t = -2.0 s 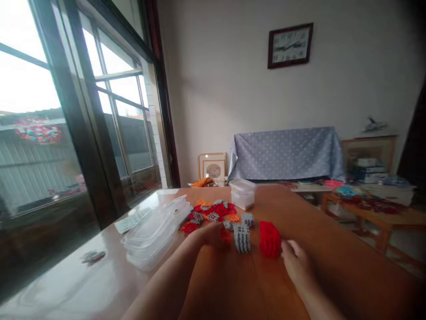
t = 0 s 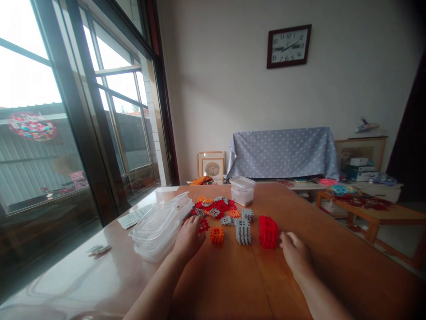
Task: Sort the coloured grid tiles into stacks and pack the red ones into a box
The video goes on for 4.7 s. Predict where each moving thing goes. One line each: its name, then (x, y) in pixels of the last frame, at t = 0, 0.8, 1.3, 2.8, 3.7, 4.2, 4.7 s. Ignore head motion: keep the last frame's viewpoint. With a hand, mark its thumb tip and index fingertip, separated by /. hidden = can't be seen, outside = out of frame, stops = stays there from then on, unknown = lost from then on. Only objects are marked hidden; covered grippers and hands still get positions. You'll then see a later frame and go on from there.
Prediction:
red grid tile: (203, 227) (252, 242) (255, 241) (274, 217) hidden hidden hidden
left hand: (203, 233)/(206, 221) (249, 256)/(247, 228) (248, 253)/(245, 237) (246, 243)/(245, 239) (255, 258)/(254, 254) (260, 262)/(259, 253) (271, 247)/(267, 234)
right hand: (284, 234)/(280, 240) (264, 249)/(261, 229) (264, 245)/(265, 235) (278, 223)/(280, 215) (285, 227)/(281, 228) (288, 226)/(279, 229) (291, 227)/(280, 223)

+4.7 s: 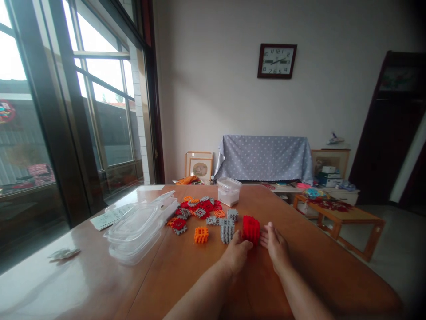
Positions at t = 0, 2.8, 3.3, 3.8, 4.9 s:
tall stack of red grid tiles: (251, 230) (227, 253) (188, 247) (175, 237) (178, 236)
left hand: (253, 245)/(250, 233) (220, 254)/(226, 246) (178, 243)/(190, 239) (162, 233)/(175, 230) (166, 235)/(175, 231)

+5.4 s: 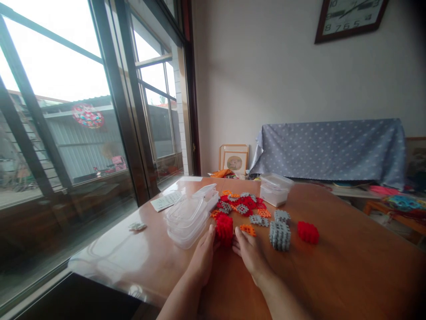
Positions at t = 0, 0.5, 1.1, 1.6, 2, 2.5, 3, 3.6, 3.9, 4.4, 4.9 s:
grey grid tile: (264, 222) (264, 222) (264, 222) (264, 222) (264, 222) (264, 222) (264, 222) (264, 222) (260, 219) (254, 215) (281, 211)
left hand: (214, 228)/(223, 224) (219, 231)/(221, 226) (260, 244)/(261, 250) (269, 215)/(269, 212) (270, 215)/(270, 214) (273, 219)/(273, 217) (278, 223)/(277, 219) (276, 225)/(276, 222) stops

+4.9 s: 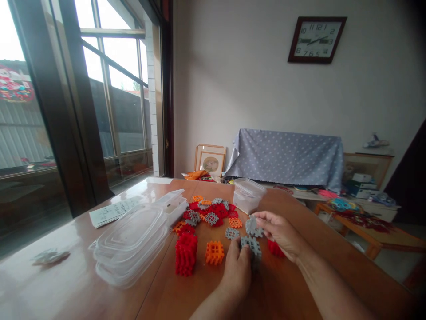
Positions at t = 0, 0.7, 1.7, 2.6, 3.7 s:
grey grid tile: (252, 225) (254, 242) stops
left hand: (248, 247)/(246, 239) (249, 240)/(242, 232) (239, 233)/(247, 232) (242, 234)/(253, 234) (237, 234)/(242, 233)
right hand: (255, 219)/(251, 218) (254, 233)/(248, 232) (260, 265)/(249, 233) (261, 260)/(250, 234) (262, 233)/(255, 232)

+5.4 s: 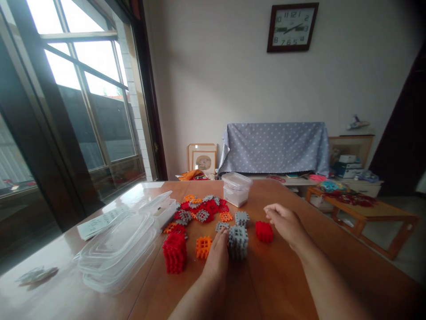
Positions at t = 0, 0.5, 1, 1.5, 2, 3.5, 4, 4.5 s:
right hand: (266, 210)/(264, 211) (261, 237)/(259, 213) (262, 241)/(259, 214) (264, 241)/(260, 212) (262, 241)/(261, 212) (236, 229)/(240, 243) (237, 231)/(240, 246) (246, 221)/(247, 236)

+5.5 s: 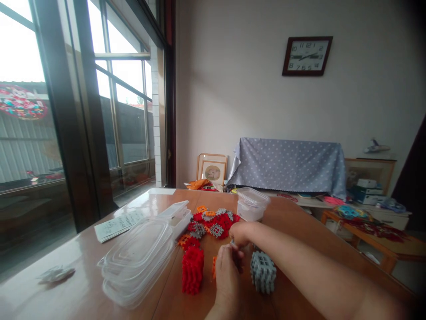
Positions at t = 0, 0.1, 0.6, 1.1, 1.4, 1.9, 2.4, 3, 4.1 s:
grey grid tile: (234, 245) (235, 246) (235, 223) (258, 245) (262, 250) (268, 254) (265, 259) stops
left hand: (232, 248)/(239, 251) (232, 248)/(239, 251) (233, 248)/(240, 251) (248, 245)/(251, 252) (254, 249)/(255, 256) (241, 241)/(245, 241) (239, 244)/(245, 246) (248, 243)/(268, 253) (249, 246)/(273, 251)
right hand: (239, 254)/(239, 248) (240, 252)/(239, 248) (239, 233)/(235, 222) (265, 257)/(261, 235) (269, 266)/(266, 236) (276, 265)/(268, 244) (278, 259)/(270, 250) (285, 255)/(269, 256) unknown

